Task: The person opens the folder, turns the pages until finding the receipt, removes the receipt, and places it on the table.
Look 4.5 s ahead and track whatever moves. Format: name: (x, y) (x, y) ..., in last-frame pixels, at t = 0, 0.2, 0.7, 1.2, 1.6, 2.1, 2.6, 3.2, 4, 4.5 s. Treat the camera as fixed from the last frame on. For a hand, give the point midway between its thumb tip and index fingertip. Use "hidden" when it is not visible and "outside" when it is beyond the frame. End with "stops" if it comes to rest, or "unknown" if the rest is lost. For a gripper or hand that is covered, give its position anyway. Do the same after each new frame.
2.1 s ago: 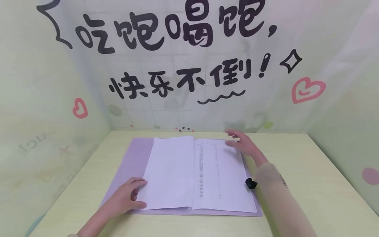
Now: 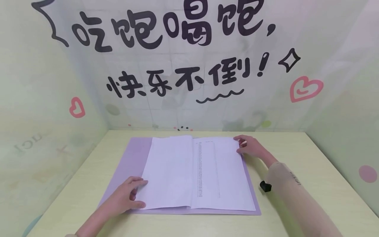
white sheet with a narrow printed column: (220, 172) (220, 172) (222, 169) (222, 166) (213, 163) (204, 161) (188, 161) (171, 167) (165, 171) (165, 174)
right hand: (230, 145) (230, 143) (229, 136) (224, 128) (218, 119) (197, 113) (175, 115) (159, 128) (151, 143) (152, 151)

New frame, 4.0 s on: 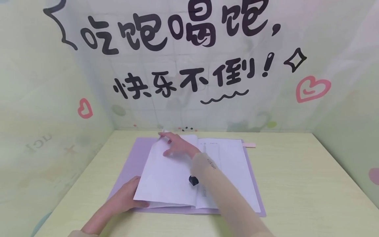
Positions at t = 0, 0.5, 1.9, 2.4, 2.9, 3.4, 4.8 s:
right hand: (156, 143) (157, 151) (168, 146) (193, 133) (218, 133) (233, 137) (235, 148)

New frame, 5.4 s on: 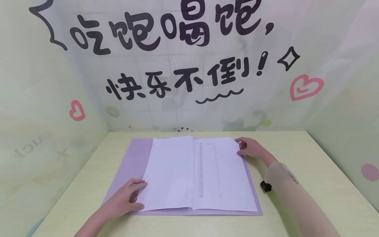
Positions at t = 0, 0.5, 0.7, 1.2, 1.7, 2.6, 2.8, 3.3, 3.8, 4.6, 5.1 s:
white sheet with a narrow printed column: (222, 174) (222, 172) (222, 172) (222, 171) (223, 169) (221, 165) (218, 164) (212, 163) (201, 162) (177, 167) (168, 169)
right hand: (231, 146) (231, 144) (231, 144) (231, 143) (231, 140) (224, 125) (219, 121) (206, 114) (187, 112) (163, 123) (156, 135)

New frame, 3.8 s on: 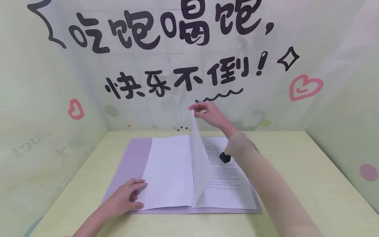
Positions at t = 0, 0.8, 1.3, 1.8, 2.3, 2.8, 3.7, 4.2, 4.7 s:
white sheet with a narrow printed column: (201, 162) (176, 167) (167, 169) (165, 173) (168, 174) stops
right hand: (187, 112) (162, 122) (156, 134) (154, 144) (155, 150) (153, 158) (155, 159) (177, 143) (209, 135)

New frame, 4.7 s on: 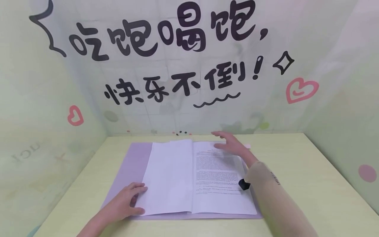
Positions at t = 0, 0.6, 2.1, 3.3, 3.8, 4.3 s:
white sheet with printed paragraphs: (221, 177) (221, 177) (220, 177) (219, 175) (216, 172) (201, 171)
right hand: (208, 139) (227, 144) (228, 151) (228, 142) (220, 127) (198, 119)

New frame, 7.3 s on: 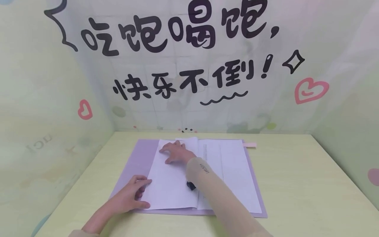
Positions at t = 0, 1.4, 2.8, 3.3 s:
right hand: (158, 156) (158, 157) (226, 135) (235, 145)

